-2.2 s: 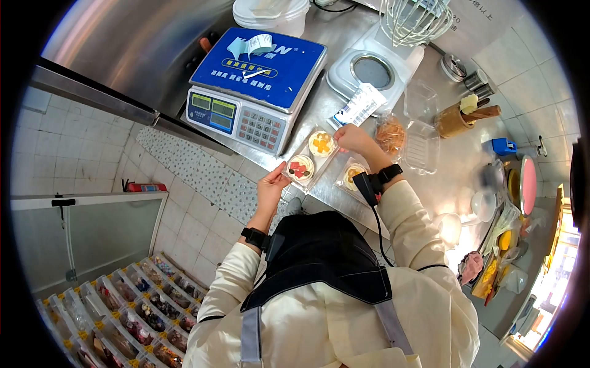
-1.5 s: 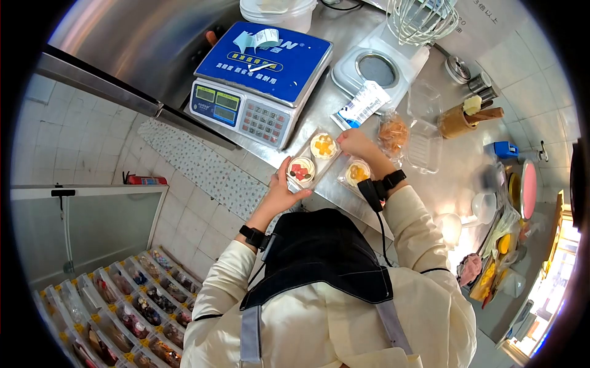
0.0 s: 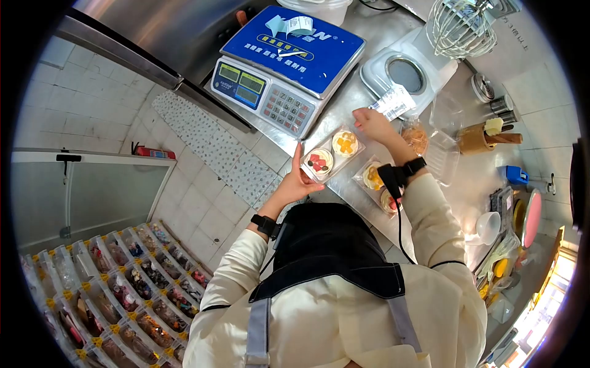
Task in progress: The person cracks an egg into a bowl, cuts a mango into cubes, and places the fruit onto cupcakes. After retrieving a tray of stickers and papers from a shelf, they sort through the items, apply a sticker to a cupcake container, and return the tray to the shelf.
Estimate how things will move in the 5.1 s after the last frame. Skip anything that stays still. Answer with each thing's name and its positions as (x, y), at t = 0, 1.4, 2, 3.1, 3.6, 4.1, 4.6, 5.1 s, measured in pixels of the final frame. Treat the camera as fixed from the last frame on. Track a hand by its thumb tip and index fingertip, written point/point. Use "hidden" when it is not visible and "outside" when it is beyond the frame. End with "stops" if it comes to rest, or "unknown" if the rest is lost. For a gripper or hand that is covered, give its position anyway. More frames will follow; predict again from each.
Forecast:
clear plastic cupcake container: (332, 153) (353, 155) (366, 181) hidden hidden hidden hidden hidden
left hand: (322, 185)/(300, 143) (321, 178)/(316, 164) (276, 204)/(280, 199) unknown
right hand: (354, 119)/(353, 117) (396, 214)/(413, 185) (396, 200)/(396, 190) unknown

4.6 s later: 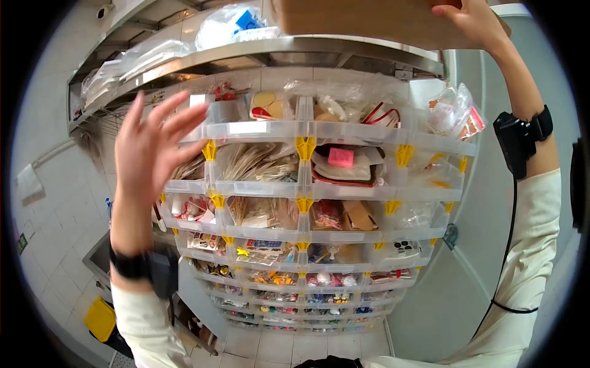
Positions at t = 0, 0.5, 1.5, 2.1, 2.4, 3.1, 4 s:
wooden tray of stickers and papers: (383, 20) (371, 314) (163, 350) (150, 322) (149, 311) (149, 301) (133, 291)
stack of pink and white sticker sheets: hidden (202, 164) (157, 317) (157, 300) (161, 292) (152, 281) (149, 279)
white backing sheet: hidden hidden (136, 359) (129, 320) (134, 302) (135, 288) (140, 267)
left hand: (145, 97)/(193, 96) (94, 166)/(155, 136) outside (116, 342)/(122, 337) (117, 317)/(123, 314) (117, 285)/(117, 277) (131, 273)/(138, 278)
right hand: (440, 11)/outside (512, 227)/(559, 211) outside (169, 347)/(170, 347) (147, 338)/(146, 336) (163, 299)/(166, 293) (164, 298)/(171, 291)

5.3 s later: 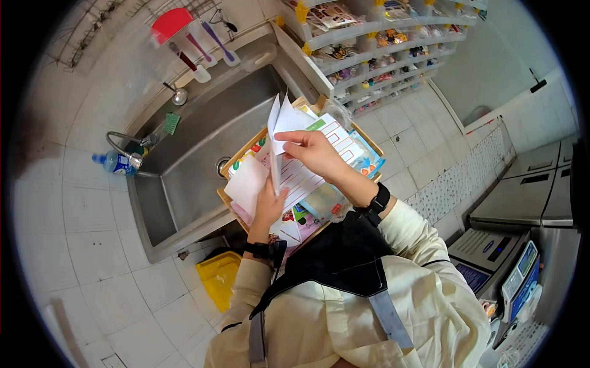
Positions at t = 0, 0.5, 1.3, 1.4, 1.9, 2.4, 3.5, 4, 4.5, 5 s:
stack of pink and white sticker sheets: (284, 138) (253, 134) (303, 146) (301, 146) (262, 142) (290, 159) (281, 182) (253, 177) stops
white backing sheet: (246, 184) (246, 184) (246, 184) (246, 184) (246, 184) (246, 184) (261, 198) (277, 201) (279, 208) (278, 214)
left hand: (284, 185)/(272, 164) (244, 171)/(247, 164) (282, 180)/(279, 168) (276, 178)/(275, 171) (254, 173)/(254, 167) (289, 187)/(285, 174) (249, 205)/(236, 189) (269, 207)/(256, 191) (235, 193)/(221, 184) (234, 184)/(232, 178)
right hand: (290, 142)/(280, 135) (301, 102)/(296, 82) (301, 116)/(298, 114) (303, 114)/(298, 115) (326, 176)/(327, 173) (360, 179)/(356, 169) (312, 158)/(301, 140) (254, 158)/(241, 147) (249, 173)/(241, 162) (245, 174)/(242, 169)

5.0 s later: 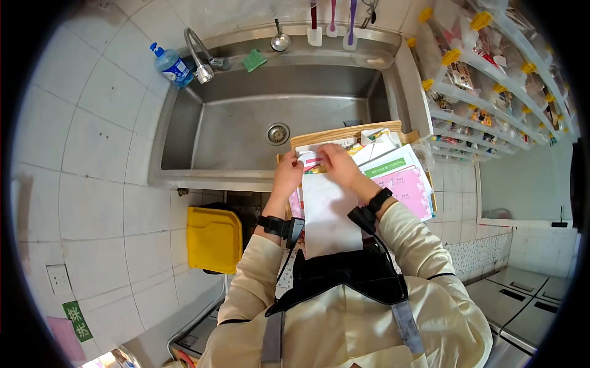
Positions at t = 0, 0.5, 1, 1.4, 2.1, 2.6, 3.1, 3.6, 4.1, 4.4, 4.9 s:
multicolored strip sticker sheet: (312, 161) (310, 160) (306, 158) (304, 161) (306, 156) (336, 118) (369, 143) (389, 174) (396, 174) (396, 195) (398, 184)
orange sticker strip: hidden hidden hidden hidden hidden (326, 130) (375, 174) (374, 195) (364, 187) (396, 205) (407, 202)
left hand: (299, 160)/(297, 151) (301, 159)/(297, 157) (301, 160)/(297, 158) (304, 164)/(294, 166) (302, 160)/(295, 156) (298, 163)/(293, 150) (286, 148)/(299, 102) (354, 165)/(357, 162) (358, 202)/(365, 180) (359, 200)/(363, 186) (347, 202)/(344, 175)
right hand: (321, 158)/(320, 151) (319, 157)/(321, 153) (313, 154)/(306, 144) (312, 162)/(308, 155) (312, 149)/(313, 147) (363, 87)/(360, 90) (394, 77)/(390, 76) (380, 194)/(390, 182) (365, 210)/(379, 196) (366, 204)/(375, 196) (353, 208)/(360, 203)

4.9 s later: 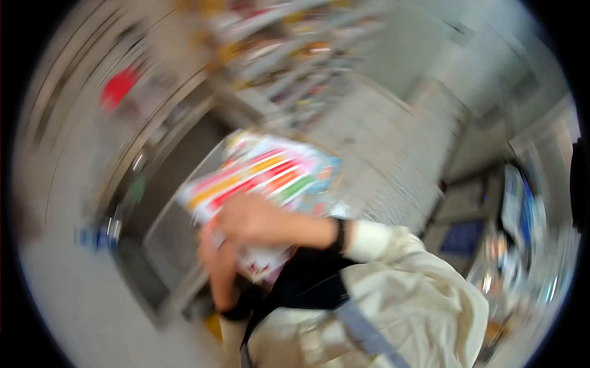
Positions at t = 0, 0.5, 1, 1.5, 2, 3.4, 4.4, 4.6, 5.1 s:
multicolored strip sticker sheet: (251, 184) (291, 185) (254, 184) (234, 200) (228, 215) (236, 237) stops
orange sticker strip: (272, 186) (308, 181) (263, 191) (265, 197) (258, 209) (266, 232) (261, 229) stops
left hand: (233, 230)/(216, 216) (237, 218)/(231, 214) (235, 231)/(231, 220) (238, 233)/(232, 224) (243, 238)/(236, 226) (220, 238)/(238, 250) (226, 250)/(234, 259) stops
right hand: (232, 232)/(230, 225) (241, 224)/(249, 217) (245, 249)/(244, 242) (238, 240)/(224, 228) (240, 238)/(229, 230) (235, 248)/(231, 245) (236, 250)/(232, 247) stops

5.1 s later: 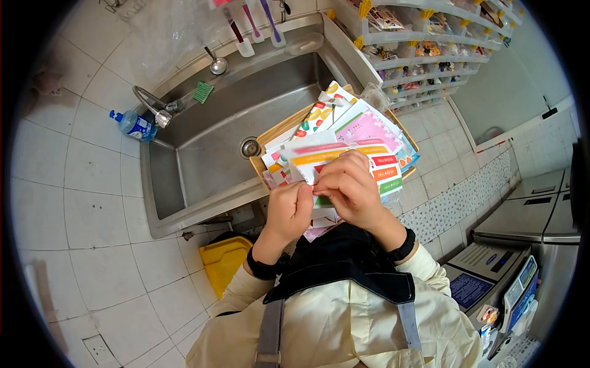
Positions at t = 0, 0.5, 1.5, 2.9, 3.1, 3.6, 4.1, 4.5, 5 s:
multicolored strip sticker sheet: (345, 170) (326, 162) (450, 252) hidden hidden hidden hidden hidden hidden
orange sticker strip: (360, 178) (405, 165) (485, 299) (469, 348) (468, 343) (459, 343) (457, 343) stops
left hand: (309, 185)/(308, 197) (260, 164)/(273, 170) (475, 274)/(488, 259) (471, 339)/(467, 341) (475, 334)/(473, 336) (465, 336)/(463, 334) stops
right hand: (319, 189)/(324, 184) (461, 165)/(456, 164) (505, 289)/(508, 289) (470, 357)/(470, 356) (463, 356)/(463, 356) (457, 354)/(455, 355) (454, 353)/(453, 354) (454, 352)/(453, 354) (452, 349)/(450, 350)

